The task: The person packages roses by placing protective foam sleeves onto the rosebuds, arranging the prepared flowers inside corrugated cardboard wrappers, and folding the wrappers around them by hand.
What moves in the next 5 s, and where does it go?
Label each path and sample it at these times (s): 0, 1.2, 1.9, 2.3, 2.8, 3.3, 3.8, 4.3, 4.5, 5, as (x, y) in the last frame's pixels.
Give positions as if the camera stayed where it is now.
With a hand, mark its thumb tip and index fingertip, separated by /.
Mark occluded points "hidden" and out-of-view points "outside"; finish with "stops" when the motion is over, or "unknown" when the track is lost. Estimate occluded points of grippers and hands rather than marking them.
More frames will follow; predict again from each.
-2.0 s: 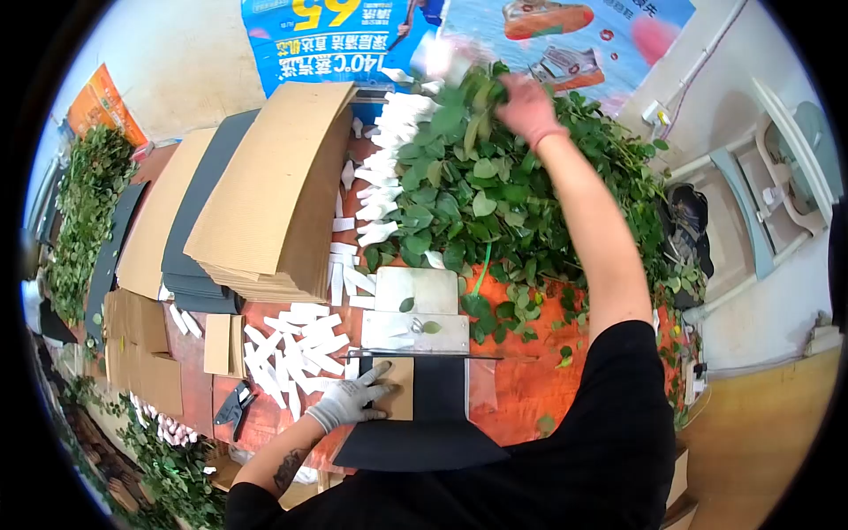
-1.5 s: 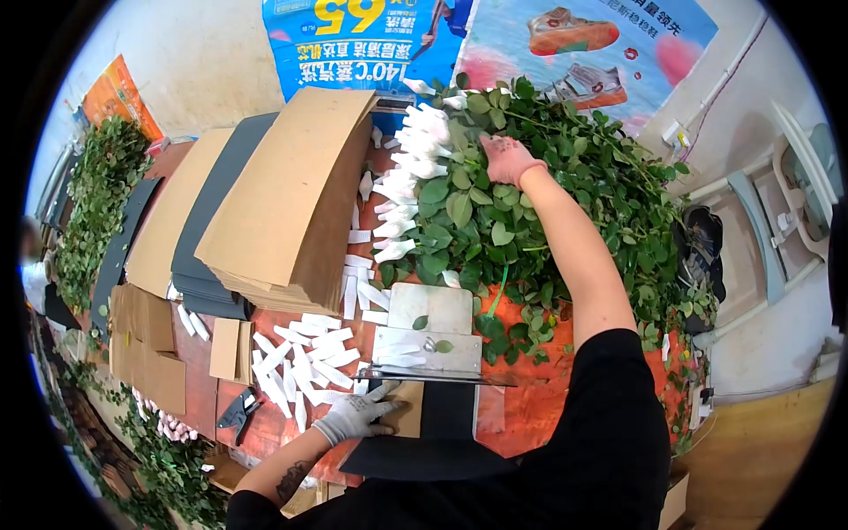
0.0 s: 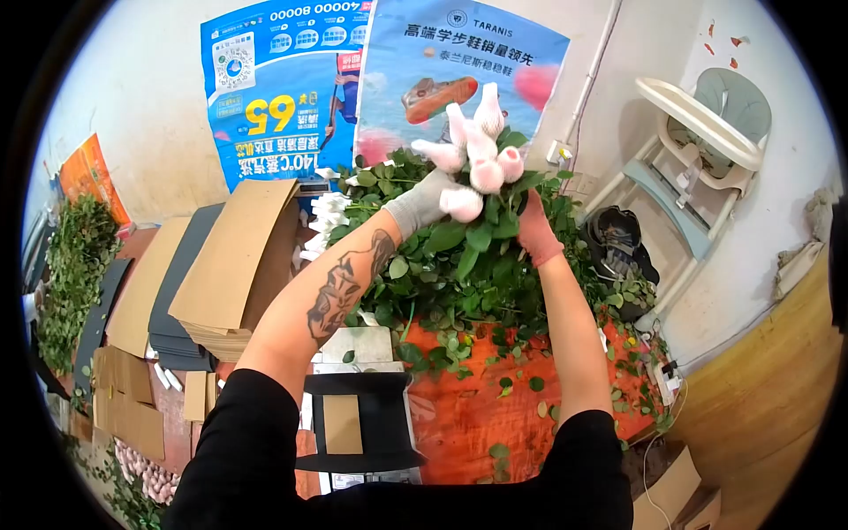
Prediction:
bunch of pink roses: (488, 192) (573, 212) (655, 165) (756, 193) (450, 277) (395, 339) (377, 330) (399, 278) (401, 279) (382, 301)
left hand: (472, 177)/(482, 171) (552, 227)/(564, 193) (325, 255)/(338, 231) (244, 243)/(257, 226) (298, 387)/(317, 377) (292, 352)/(303, 352) (331, 321)/(331, 300) (339, 321)/(340, 310) (344, 327)/(346, 312) (347, 303)/(354, 305)
right hand: (499, 205)/(510, 180) (607, 217)/(597, 198) (679, 173)/(681, 155) (781, 209)/(790, 199) (474, 284)/(461, 248) (402, 361)/(399, 328) (396, 334)/(387, 312) (411, 283)/(412, 261) (416, 285)/(414, 262) (395, 306)/(392, 279)

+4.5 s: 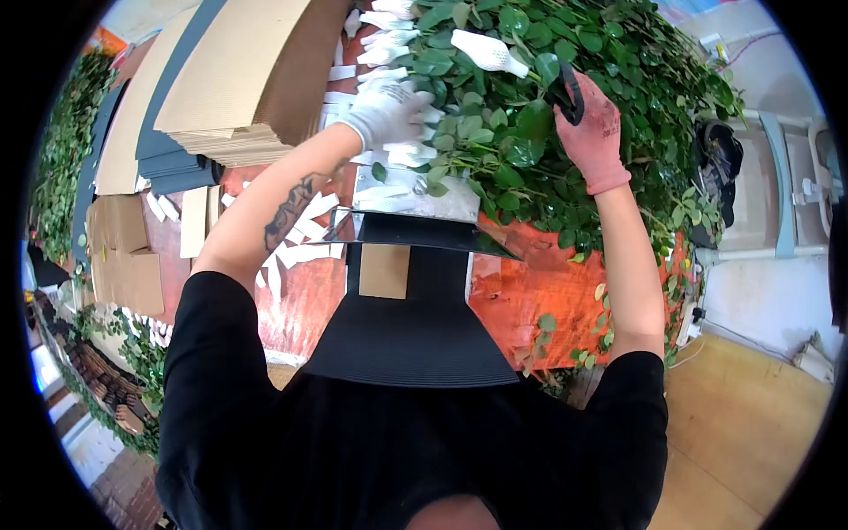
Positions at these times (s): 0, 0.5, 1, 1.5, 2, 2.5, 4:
bunch of pink roses: (537, 86) (495, 105) (477, 122) (505, 99) (532, 102) (634, 84) (535, 101)
leafy rose stems with sleeved buds: (457, 170) (457, 170) (457, 170) (457, 170) (457, 170) (486, 155) (493, 156)
left hand: (418, 125)/(423, 103) (441, 94)/(445, 98) (418, 144)/(417, 120) (445, 42)/(476, 73) (450, 113)/(455, 83) (420, 137)/(419, 126) (450, 128)/(438, 115)
right hand: (557, 103)/(566, 71) (513, 118)/(518, 80) (494, 129)/(496, 106) (520, 118)/(531, 90) (550, 123)/(555, 91) (629, 103)/(638, 82) (548, 116)/(551, 90)

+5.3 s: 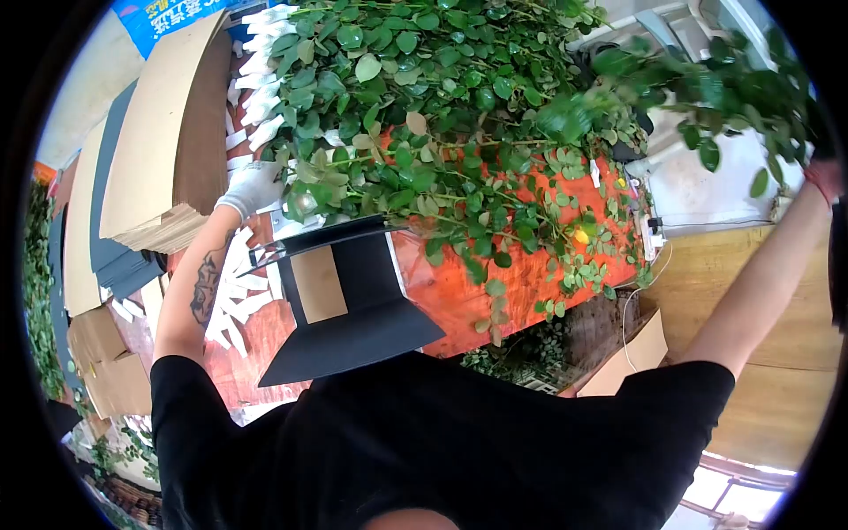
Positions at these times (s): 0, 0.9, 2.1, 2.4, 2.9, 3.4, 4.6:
bunch of pink roses: (735, 93) (722, 251) (697, 238) (641, 217) (399, 287) (391, 265) (349, 268)
leafy rose stems with sleeved buds: (384, 179) (414, 189) (401, 152) (387, 148) (323, 183) hidden hidden
left hand: (280, 180)/(275, 175) (321, 209)/(348, 191) (319, 148)/(313, 148) (314, 137)/(308, 128) (194, 273)/(205, 263) (264, 271)/(250, 243) (293, 302)/(290, 297)
right hand: (767, 120)/(769, 112) (729, 251)/(746, 237) (694, 252)/(713, 238) (657, 231)/(675, 208) (440, 288)/(404, 262) (414, 272)/(398, 268) (385, 262)/(377, 246)

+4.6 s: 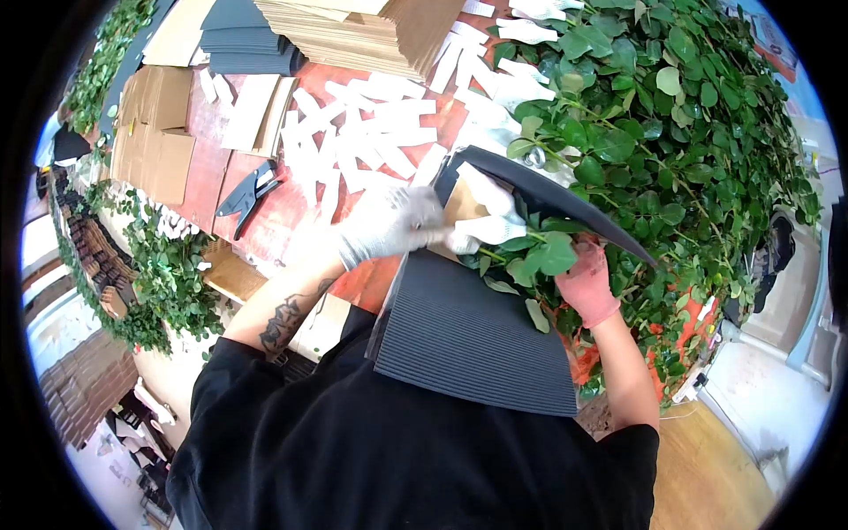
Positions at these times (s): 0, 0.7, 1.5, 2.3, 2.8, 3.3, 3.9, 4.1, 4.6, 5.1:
bunch of pink roses: (523, 241) (515, 243) (502, 245) (502, 242) (505, 234) (506, 233) (501, 230) (492, 232) stops
white foam sleeve: hidden (450, 249) (447, 247) (451, 252) (447, 251) (444, 251) (362, 200) hidden hidden hidden
left hand: (444, 229)/(442, 218) (445, 236)/(447, 215) (442, 219)/(446, 206) (438, 222)/(446, 213) (464, 244)/(482, 212) (428, 248)/(435, 225) (354, 191)/(361, 184) (404, 231)/(399, 221) (423, 242)/(402, 227) (423, 246)/(404, 225)
right hand: (552, 261)/(555, 239) (545, 252)/(550, 227) (499, 259)/(501, 227) (502, 239)/(508, 204) (504, 231)/(506, 205) (492, 276)/(495, 251) (483, 267)/(482, 252) (481, 269)/(479, 252) (480, 269)/(475, 239) (475, 264)/(474, 239)

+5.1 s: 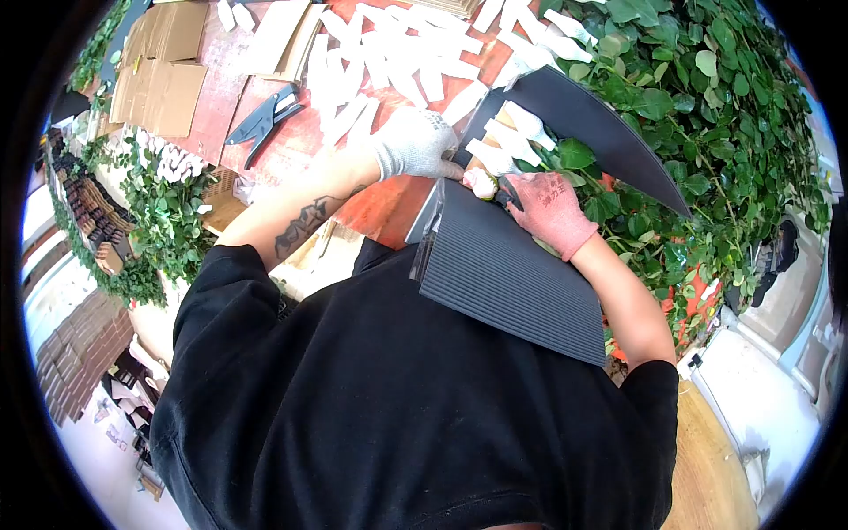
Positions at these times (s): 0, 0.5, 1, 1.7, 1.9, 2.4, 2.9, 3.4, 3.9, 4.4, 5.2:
white foam sleeve: (490, 158) (496, 161) (489, 159) (440, 146) (392, 108) (392, 108) hidden hidden hidden hidden hidden
left hand: (457, 178)/(437, 156) (477, 183)/(481, 173) (481, 165)/(478, 146) (445, 155)/(444, 144) (457, 170)/(443, 158) (456, 178)/(442, 161) (492, 155)/(497, 141) (496, 179)/(508, 157) (496, 182)/(507, 159) (496, 181)/(504, 157) (496, 173)/(508, 154)
right hand: (508, 203)/(509, 178) (508, 206)/(511, 183) (523, 191)/(522, 163) (525, 194)/(521, 162) (523, 193)/(523, 160) (521, 192)/(522, 160) (527, 195)/(523, 171) (535, 181)/(544, 155) (540, 181)/(540, 154) (545, 185)/(542, 155) (547, 185)/(540, 153)

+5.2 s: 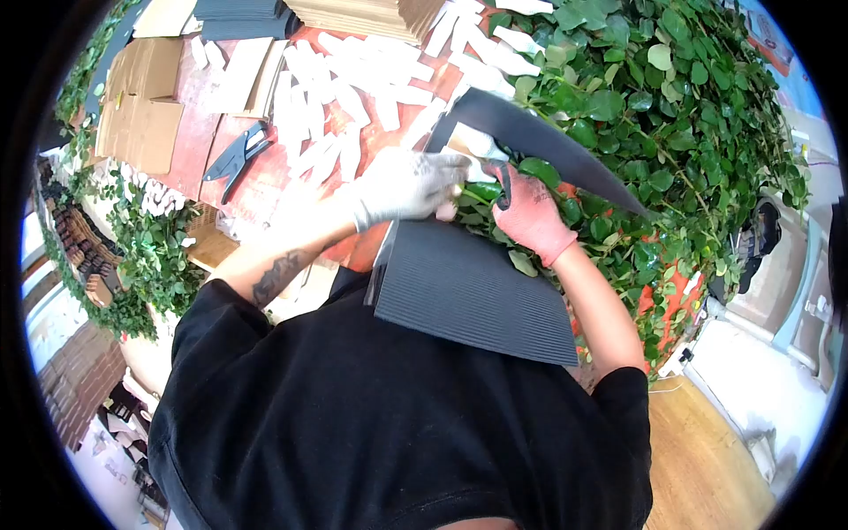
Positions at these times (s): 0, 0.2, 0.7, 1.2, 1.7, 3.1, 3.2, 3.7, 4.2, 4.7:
black corrugated wrapper: (472, 260) (472, 260) (472, 260) (472, 260) (472, 260) (472, 260) (472, 260) (472, 260) (472, 260) (516, 260)
white foam sleeve: (474, 170) (468, 165) (463, 161) (446, 159) (453, 161) hidden hidden hidden hidden hidden
white foam sleeve: (477, 142) (480, 145) (479, 145) (476, 143) (480, 142) (468, 152) (467, 151) (465, 150) (372, 87) hidden
left hand: (450, 194)/(462, 174) (444, 188)/(464, 179) (442, 203)/(450, 198) (445, 210)/(447, 203) (421, 157)/(424, 147) (451, 166)/(461, 146) (452, 148)/(461, 132) (455, 149)/(458, 136) (365, 108)/(377, 93) (467, 189)/(480, 155)
right hand: (504, 200)/(495, 170) (492, 211)/(493, 179) (483, 202)/(490, 181) (482, 192)/(480, 165) (489, 186)/(486, 160) (501, 180)/(498, 153) (503, 180)/(498, 154) (504, 172)/(500, 150) (500, 178)/(495, 148) (579, 222)/(570, 172)

